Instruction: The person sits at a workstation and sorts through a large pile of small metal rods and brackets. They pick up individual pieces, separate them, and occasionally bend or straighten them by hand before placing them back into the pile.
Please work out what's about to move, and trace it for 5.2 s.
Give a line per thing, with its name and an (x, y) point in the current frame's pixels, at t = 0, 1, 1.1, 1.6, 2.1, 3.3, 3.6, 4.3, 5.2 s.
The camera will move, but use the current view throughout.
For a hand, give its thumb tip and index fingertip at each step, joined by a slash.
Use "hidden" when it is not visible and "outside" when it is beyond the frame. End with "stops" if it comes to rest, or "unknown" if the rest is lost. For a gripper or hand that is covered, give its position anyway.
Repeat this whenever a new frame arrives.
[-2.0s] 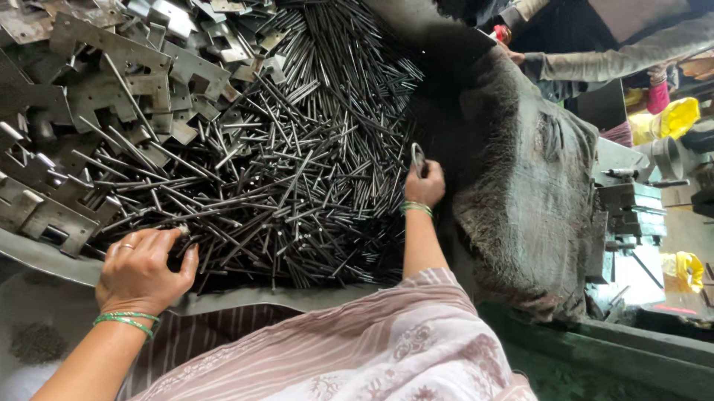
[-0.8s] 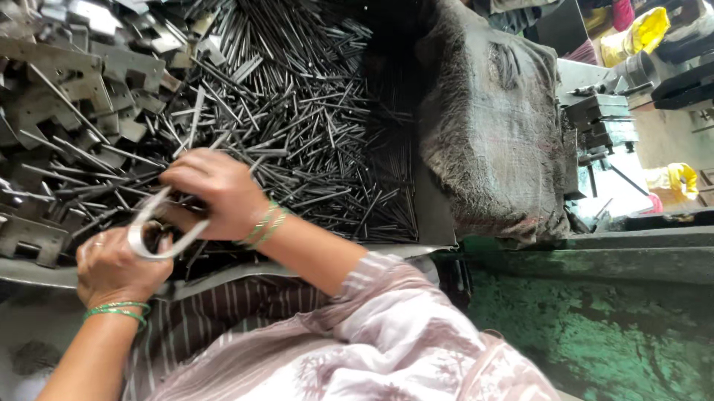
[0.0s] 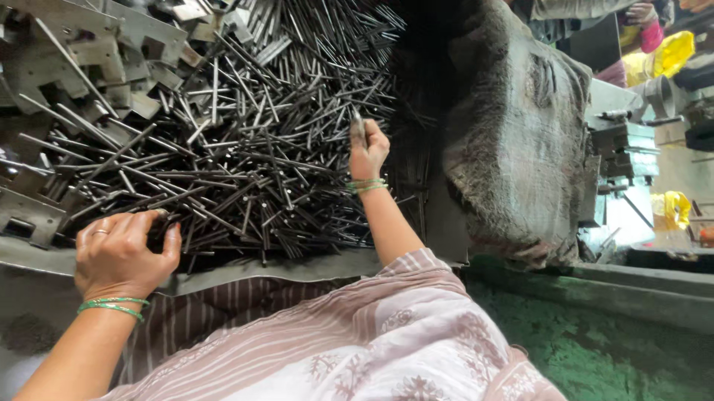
U-shaped metal tongs: (359, 129) (382, 199) (388, 202) (412, 193) (397, 186) (375, 190) (380, 218) (430, 197) (370, 194)
left hand: (171, 227)/(156, 222) (170, 224)/(155, 221) (172, 225)/(157, 221) (174, 232)/(158, 227) (176, 236)/(159, 231) (175, 235)/(158, 234) (176, 239)/(157, 237) (167, 236)/(151, 236) (165, 240)/(150, 242)
right hand: (352, 126)/(354, 133) (396, 226)/(372, 205) (392, 203)/(403, 188) (407, 194)/(411, 181) (410, 206)/(416, 173) (385, 211)/(385, 167) (392, 246)/(389, 204) (434, 223)/(453, 193) (359, 178)/(363, 178)

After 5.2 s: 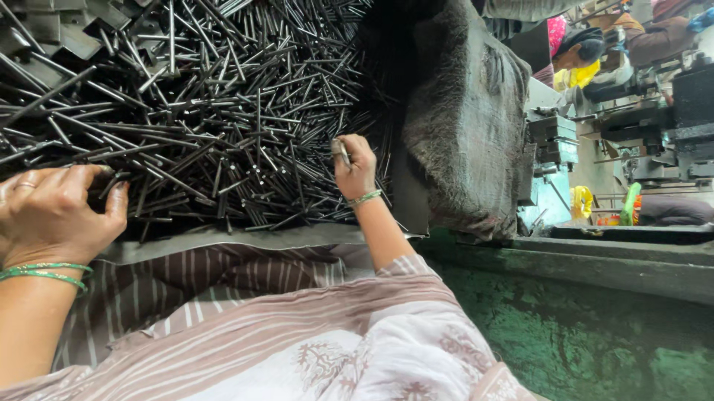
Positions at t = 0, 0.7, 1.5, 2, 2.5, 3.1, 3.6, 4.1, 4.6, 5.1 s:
U-shaped metal tongs: (344, 153) (377, 120) (327, 117) (183, 120) (150, 157) (329, 158) (343, 167) (371, 139) (320, 111) (130, 128)
left hand: (114, 185)/(94, 186) (118, 186)/(99, 184) (111, 189)/(88, 190) (122, 187)/(99, 183) (137, 210)/(117, 188) (139, 178)/(119, 164) (133, 177)/(113, 165) (131, 181)/(108, 168) (126, 174)/(102, 160) (85, 155)/(56, 117)
right hand: (334, 135)/(337, 135) (366, 119)/(379, 131) (301, 113)/(316, 104) (146, 167)/(130, 96) (91, 215)/(76, 138) (320, 148)/(322, 152) (333, 149)/(328, 144) (387, 124)/(380, 107) (297, 137)/(298, 93) (223, 213)/(182, 197)

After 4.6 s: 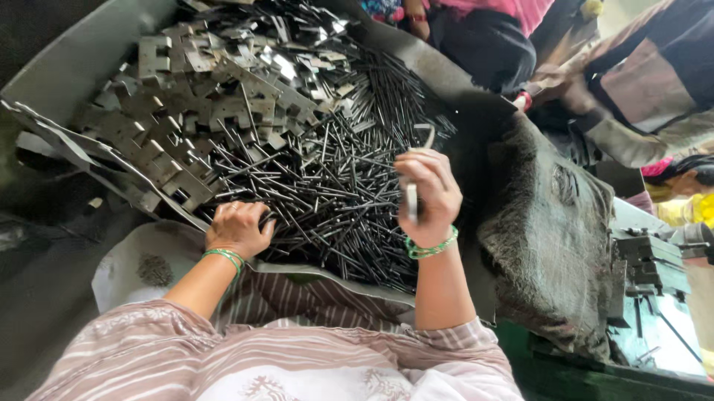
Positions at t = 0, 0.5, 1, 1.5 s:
U-shaped metal tongs: (415, 176) (302, 184) stops
left hand: (274, 221)/(264, 210) (258, 204)/(255, 180) (228, 200)/(230, 181) (226, 192)/(228, 176)
right hand: (399, 190)/(404, 166) (326, 257)/(306, 238) (388, 248)/(397, 235) (391, 247)/(394, 237)

